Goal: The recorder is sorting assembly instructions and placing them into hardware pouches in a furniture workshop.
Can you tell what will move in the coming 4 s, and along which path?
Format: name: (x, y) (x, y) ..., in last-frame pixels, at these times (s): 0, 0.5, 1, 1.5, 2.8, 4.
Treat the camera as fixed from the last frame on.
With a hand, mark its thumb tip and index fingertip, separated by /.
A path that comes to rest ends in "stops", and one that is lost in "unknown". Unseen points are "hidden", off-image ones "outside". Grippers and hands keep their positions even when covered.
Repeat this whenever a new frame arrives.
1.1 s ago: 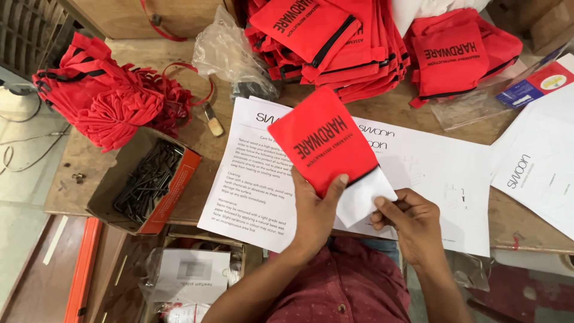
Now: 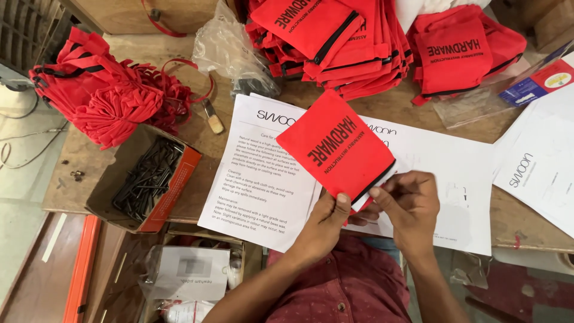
red hardware pouch: (335, 148) (356, 157) (366, 152) (368, 149) hidden hidden
folded white instruction paper: (370, 193) (377, 204) hidden hidden hidden hidden
Swoon assembly diagram sheet: (399, 169) (399, 169) (399, 169) (399, 169) (399, 169) (363, 194)
left hand: (341, 192)/(363, 185) (339, 190)/(359, 191) (339, 195)/(356, 189) (336, 191)/(342, 181) (277, 265)/(286, 232) (306, 260)/(285, 225)
right hand: (378, 191)/(394, 182) (380, 214)/(385, 172) (379, 203)/(388, 178) (382, 196)/(398, 170) (362, 241)/(354, 201) (386, 221)/(387, 212)

